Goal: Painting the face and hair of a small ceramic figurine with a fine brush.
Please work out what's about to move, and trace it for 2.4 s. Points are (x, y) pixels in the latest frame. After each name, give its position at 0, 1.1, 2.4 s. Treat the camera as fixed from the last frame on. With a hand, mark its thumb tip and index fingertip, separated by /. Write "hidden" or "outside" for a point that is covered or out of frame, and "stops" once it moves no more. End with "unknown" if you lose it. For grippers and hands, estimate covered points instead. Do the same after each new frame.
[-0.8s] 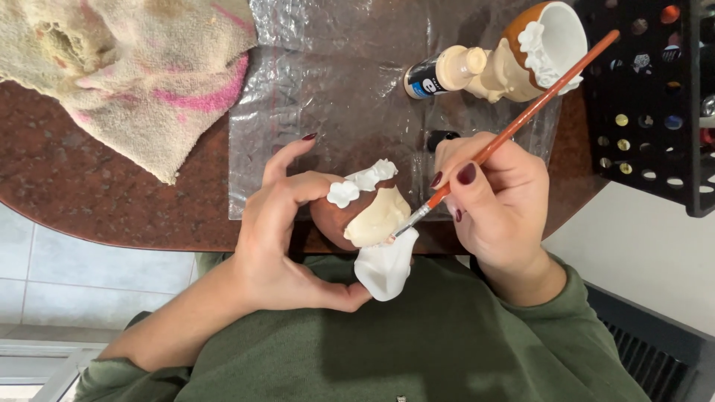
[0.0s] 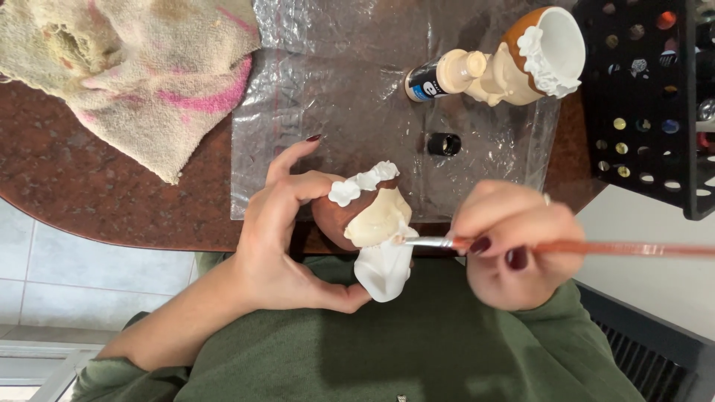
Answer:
partly painted ceramic head figurine with flower crown: (369, 224) (373, 225) (352, 197)
fine orange-handled paintbrush: (564, 247) (567, 261) (480, 305)
left hand: (371, 280)/(341, 191) (373, 278)/(341, 193) (378, 248)/(313, 204)
right hand: (503, 247)/(496, 238) (499, 242)/(492, 247) (425, 241)/(454, 257)

